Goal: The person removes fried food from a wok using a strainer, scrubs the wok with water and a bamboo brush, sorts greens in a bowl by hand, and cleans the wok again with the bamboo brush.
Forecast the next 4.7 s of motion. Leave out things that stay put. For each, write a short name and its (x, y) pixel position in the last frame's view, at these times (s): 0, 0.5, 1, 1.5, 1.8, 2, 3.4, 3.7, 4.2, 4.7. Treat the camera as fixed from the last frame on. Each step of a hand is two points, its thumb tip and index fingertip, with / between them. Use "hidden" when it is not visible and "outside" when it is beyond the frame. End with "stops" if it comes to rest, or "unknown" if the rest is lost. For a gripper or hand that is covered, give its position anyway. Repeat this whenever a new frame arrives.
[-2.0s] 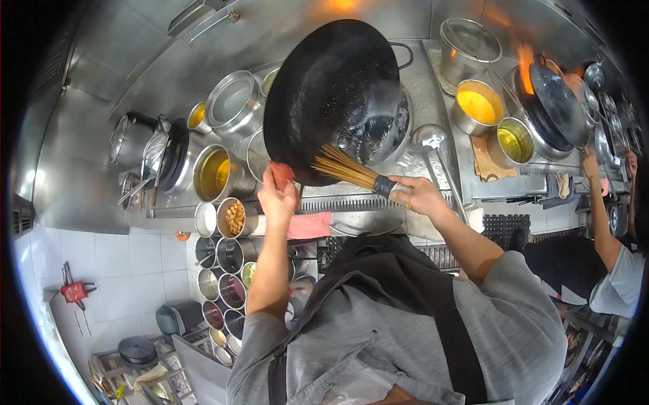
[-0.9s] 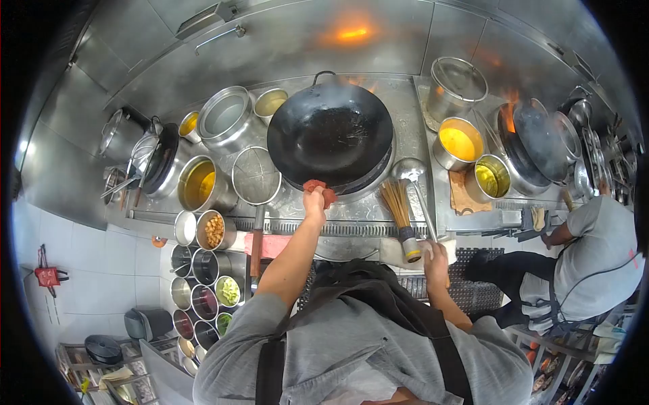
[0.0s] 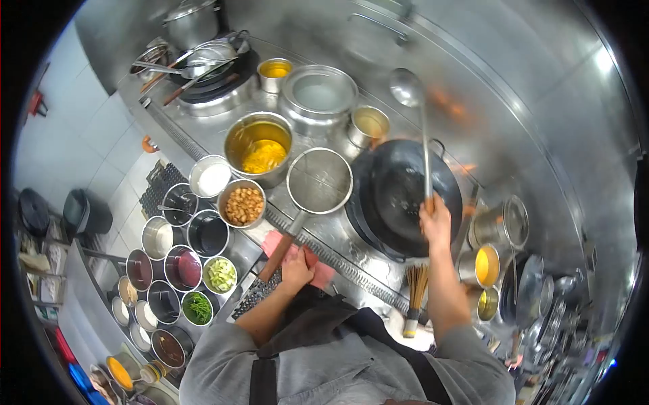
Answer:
long steel ladle: (423, 132) (330, 110) (422, 176) (485, 197) (487, 238) (493, 244) hidden hidden hidden hidden
left hand: (315, 266)/(300, 246) (278, 300)/(272, 285) (259, 338)/(257, 328) (313, 322)/(311, 313) (360, 333)/(368, 326) (364, 336)/(369, 331) outside outside outside outside
right hand: (423, 205)/(428, 192) (345, 126)/(343, 128) (444, 214)/(434, 210) (488, 221)/(485, 220) (490, 273)/(493, 268) (491, 295)/(496, 287) (244, 373)/(232, 365) (223, 394)/(212, 390) outside outside

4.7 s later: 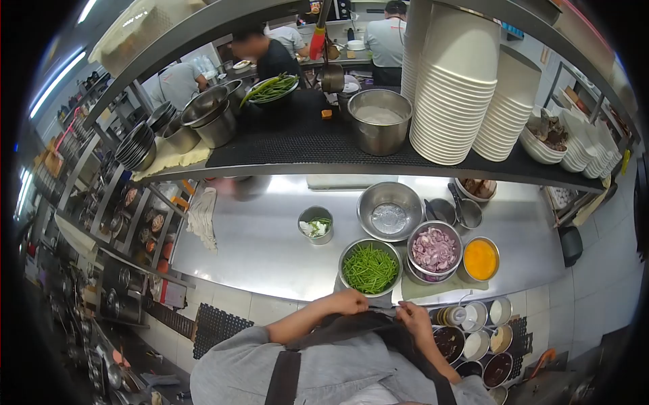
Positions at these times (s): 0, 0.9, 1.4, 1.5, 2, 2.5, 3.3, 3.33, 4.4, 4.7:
left hand: (364, 309)/(364, 309) (354, 280)/(362, 271) (365, 285)/(374, 260) (366, 289)/(380, 261) (368, 270)/(374, 257) (371, 259)/(378, 248) (368, 287)/(370, 274) (367, 287)/(370, 274) (373, 275)/(373, 276) (373, 275)/(373, 276)
right hand: (399, 308)/(401, 301) (378, 303)/(380, 289) (376, 308)/(379, 296) (376, 309)/(379, 297) (378, 304)/(382, 293) unknown

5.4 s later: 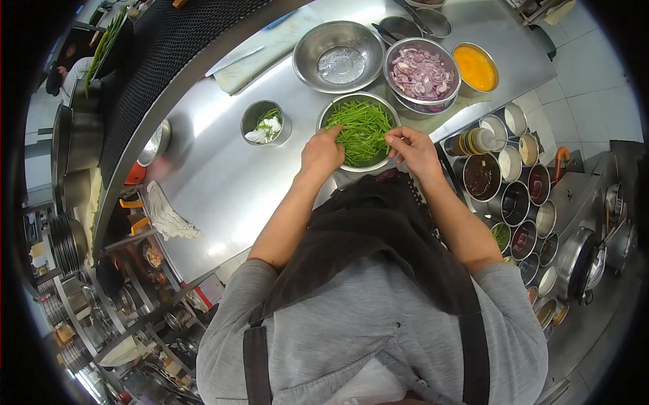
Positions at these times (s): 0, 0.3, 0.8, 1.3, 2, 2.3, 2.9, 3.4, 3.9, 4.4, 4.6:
left hand: (342, 147)/(343, 133) (341, 144)/(342, 128) (358, 155)/(356, 154) (245, 127)/(240, 125) (368, 113)/(361, 110) (361, 113)/(360, 113) (260, 110)/(263, 102) (271, 115)/(270, 99) (362, 161)/(367, 152) (359, 129)/(351, 118) (363, 121)/(352, 113)
right hand: (387, 138)/(385, 139) (389, 139)/(387, 139) (369, 154)/(363, 145) (397, 151)/(392, 138) (405, 167)/(399, 154) (411, 160)/(404, 146) (409, 153)/(403, 142) (412, 161)/(406, 146) (393, 170)/(389, 156) stops

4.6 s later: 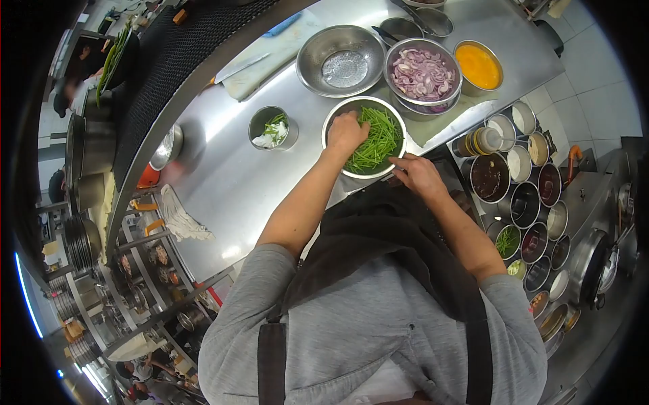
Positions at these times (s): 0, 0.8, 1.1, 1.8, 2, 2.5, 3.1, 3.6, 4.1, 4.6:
left hand: (366, 124)/(356, 117) (360, 119)/(359, 121) (367, 125)/(367, 127) (368, 139)/(370, 136) (352, 138)/(353, 138) (246, 128)/(245, 126) (386, 146)/(379, 118) (369, 154)/(368, 130) (360, 133)/(362, 115) (354, 128)/(354, 113)
right hand: (397, 173)/(392, 159) (393, 157)/(392, 142) (375, 144)/(374, 143) (378, 145)/(376, 150) (376, 144)/(374, 147) (387, 142)/(383, 125) (400, 163)/(393, 151) stops

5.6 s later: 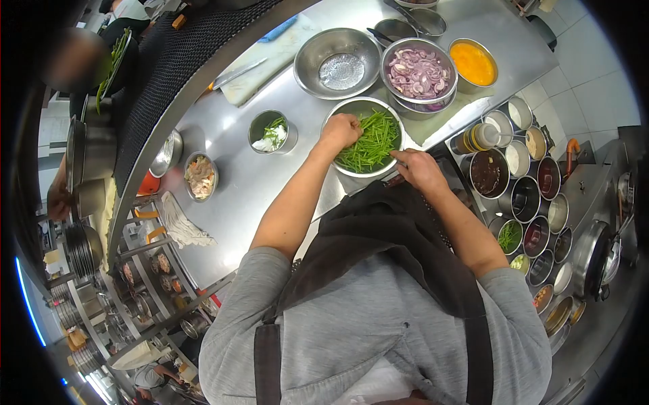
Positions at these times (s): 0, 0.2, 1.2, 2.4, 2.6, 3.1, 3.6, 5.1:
left hand: (359, 131)/(356, 128) (362, 132)/(357, 129) (364, 127)/(368, 131) (320, 126)/(329, 123) (259, 119)/(264, 116) (345, 121)/(348, 117) (368, 135)/(367, 129) (367, 133)/(365, 134)
right hand: (400, 165)/(394, 154) (399, 160)/(393, 147) (382, 139)/(382, 134) (402, 146)/(400, 142) (406, 147)/(404, 143) (400, 148)/(399, 142) (414, 156)/(412, 151) (373, 134)/(372, 135)

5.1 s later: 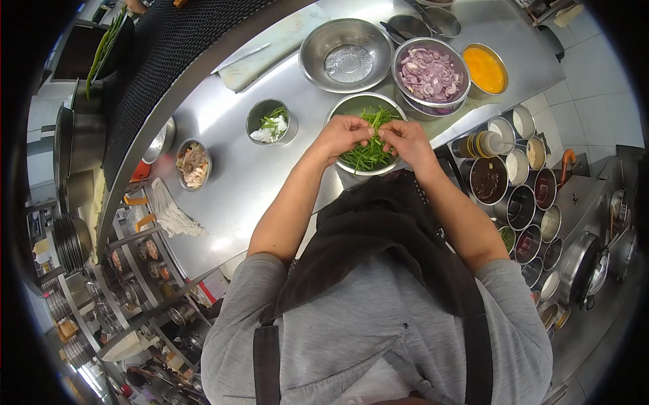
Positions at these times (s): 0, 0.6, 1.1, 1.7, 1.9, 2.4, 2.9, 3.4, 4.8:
left hand: (374, 132)/(373, 133) (354, 129)/(357, 120) (371, 136)/(370, 129) (244, 126)/(242, 120) (280, 116)/(281, 112) (357, 131)/(352, 129) (370, 141)/(360, 125) (358, 130)/(355, 117) (391, 126)/(387, 121)
right hand: (380, 133)/(379, 134) (384, 131)/(381, 132) (377, 137)/(374, 141) (406, 143)/(402, 138) (406, 156)/(402, 148) (408, 166)/(402, 156) stops

